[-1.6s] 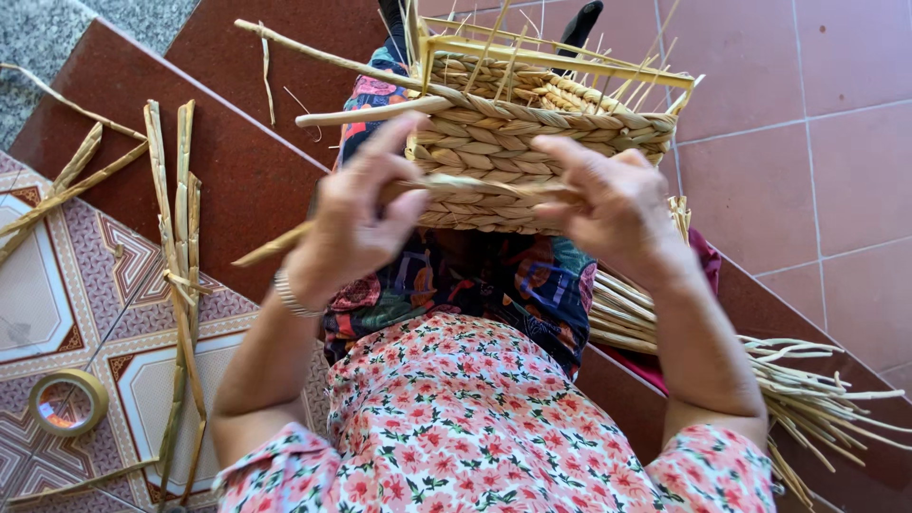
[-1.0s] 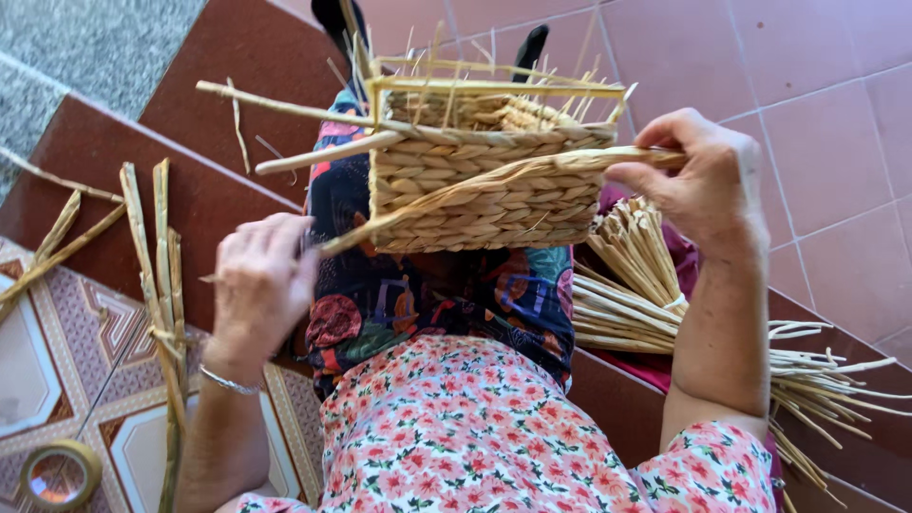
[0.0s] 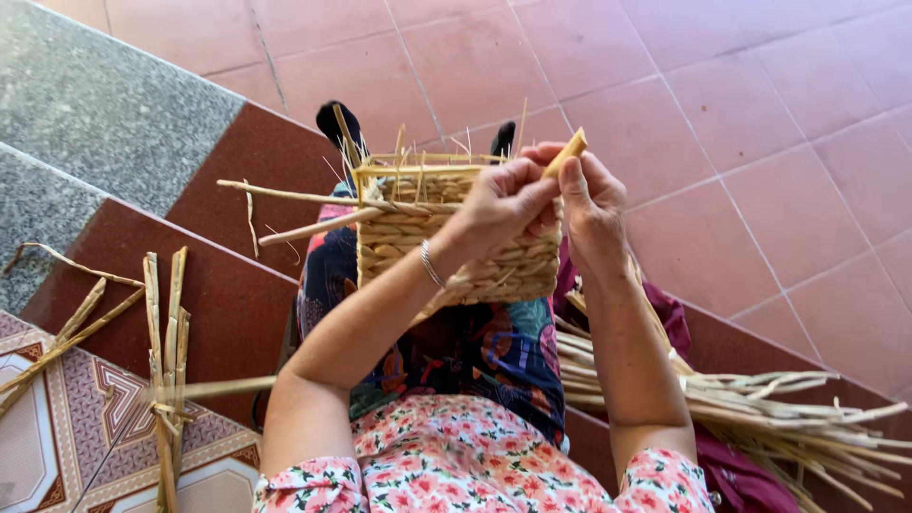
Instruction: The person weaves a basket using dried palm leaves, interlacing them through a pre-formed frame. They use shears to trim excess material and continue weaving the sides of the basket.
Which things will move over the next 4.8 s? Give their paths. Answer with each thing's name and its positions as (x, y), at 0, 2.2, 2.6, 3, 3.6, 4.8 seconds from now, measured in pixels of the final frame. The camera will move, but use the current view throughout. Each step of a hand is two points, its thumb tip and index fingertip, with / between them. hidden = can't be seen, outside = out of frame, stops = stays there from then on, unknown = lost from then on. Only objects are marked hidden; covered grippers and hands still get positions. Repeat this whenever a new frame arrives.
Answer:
woven basket with yellow wire frame: (456, 235) (456, 235) (456, 235) (460, 204) (468, 207) (514, 172)
long pale dried leaf strip: (549, 171) (398, 216) (247, 258) (193, 233) (225, 218) (440, 166)
left hand: (548, 178)/(552, 193) (198, 290)/(181, 265) (397, 215)/(393, 206) (389, 189)/(385, 194) (409, 231)/(411, 209) (322, 154)/(325, 152)
right hand: (576, 162)/(545, 155) (658, 106)/(658, 106) (425, 222)/(429, 202) (433, 198)/(427, 179) (437, 198)/(441, 189) (624, 116)/(653, 103)

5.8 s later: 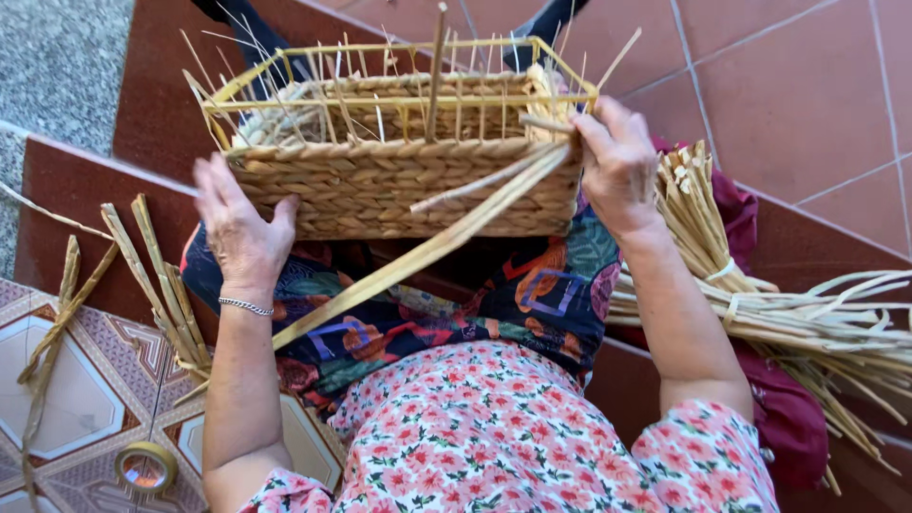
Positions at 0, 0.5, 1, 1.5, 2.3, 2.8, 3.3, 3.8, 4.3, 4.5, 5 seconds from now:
woven basket with yellow wire frame: (406, 154) (405, 153) (411, 145) (389, 162) (430, 171) (391, 279) stops
long pale dried leaf strip: (406, 264) (429, 267) (459, 277) (448, 285) (435, 324) (401, 383) stops
long tan dried leaf strip: hidden hidden hidden hidden (188, 322) (273, 339) (293, 341) (514, 124) (504, 211) (533, 222) (558, 340)
small tied bundle of dried stalks: (188, 356) (188, 356) (188, 356) (188, 356) (210, 378) (190, 428) (200, 421) (229, 386) (254, 412) stops
left hand: (290, 196)/(218, 156) (522, 161)/(524, 144) (539, 178)/(550, 152) (493, 161)/(492, 151) (140, 235)/(138, 234) (412, 242)/(408, 227) (491, 195)/(490, 183) (498, 166)/(494, 199) (431, 321)/(425, 327) (425, 368)/(415, 375) (431, 448)/(421, 451)
right hand: (582, 137)/(574, 118) (565, 140)/(563, 129) (560, 139)/(554, 133) (570, 128)/(571, 132) (601, 132)/(610, 120) (501, 215)/(489, 179) (510, 157)/(474, 157) outside/(577, 6) outside outside unknown

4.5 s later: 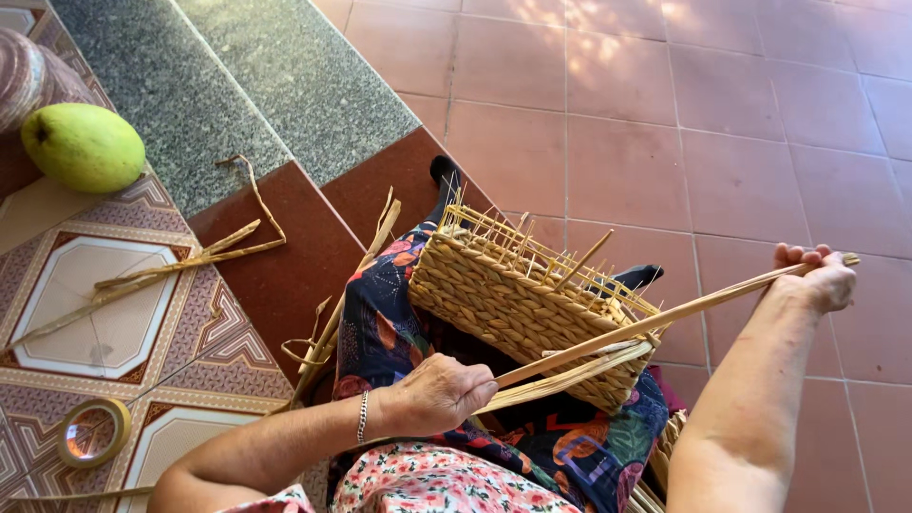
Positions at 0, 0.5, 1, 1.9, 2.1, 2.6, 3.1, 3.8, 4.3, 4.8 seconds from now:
woven basket with yellow wire frame: (534, 306) (534, 306) (534, 306) (565, 294) (575, 287) (557, 286) (571, 286) (567, 286) (561, 289) (555, 289)
long pale dried leaf strip: (527, 390) (527, 390) (527, 390) (527, 390) (527, 390) (625, 376) (634, 374) (606, 378) (564, 306) (625, 292)
long tan dried leaf strip: (598, 343) (625, 398) (591, 296) (495, 285) (495, 281) (477, 285) (486, 287) (486, 291) (458, 282) (458, 285)
left hand: (495, 387)/(477, 395) (479, 448)/(463, 452) (328, 272)/(323, 276) (621, 328)/(625, 317) (625, 330)/(623, 323) (610, 348)/(610, 343) (591, 356)/(610, 349) (590, 391)/(615, 338) (565, 316)/(580, 309) (601, 318)/(612, 300)

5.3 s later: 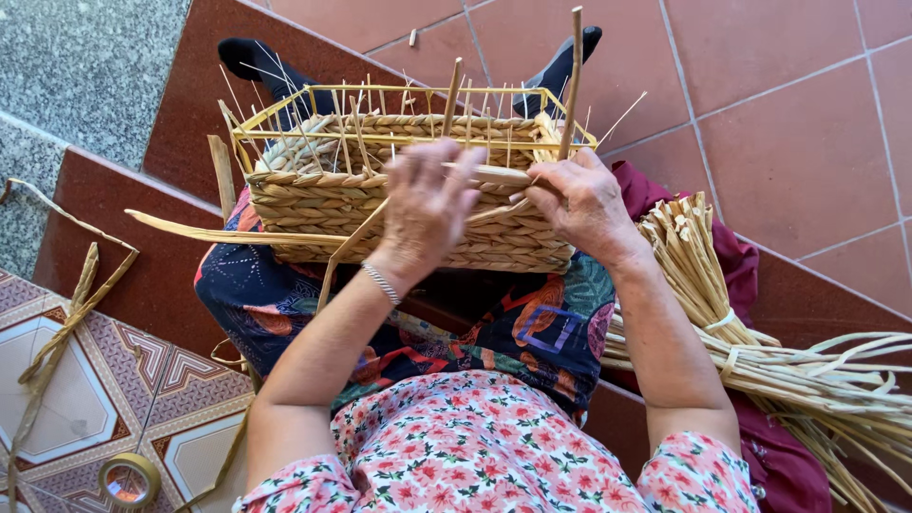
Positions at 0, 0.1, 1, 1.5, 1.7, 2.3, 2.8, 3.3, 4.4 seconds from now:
woven basket with yellow wire frame: (413, 182) (415, 181) (420, 181) (415, 183) (419, 182) (425, 180) (424, 179) (420, 182) (432, 187)
long pale dried leaf strip: (373, 218) (457, 179) (283, 181) (293, 195) (305, 203) (397, 258) (339, 248) (372, 174) (327, 202)
long tan dried leaf strip: (321, 239) (322, 239) (325, 194) (383, 127) (388, 116) (333, 207) (360, 209) (339, 200) (409, 263)
left hand: (469, 188)/(476, 160) (433, 181)/(440, 163) (430, 186)/(430, 180) (515, 170)/(501, 174) (509, 169)/(507, 167) (439, 190)/(425, 173) (459, 241)/(443, 222) (468, 215)/(478, 197) (422, 200)/(415, 197)
right hand: (534, 179)/(534, 173) (534, 172)/(539, 172) (526, 193)/(520, 175) (533, 182)/(532, 173) (538, 173)/(535, 164) (520, 175)/(524, 177) (521, 160)/(521, 151) (515, 180)/(511, 172) (508, 168)/(517, 171)

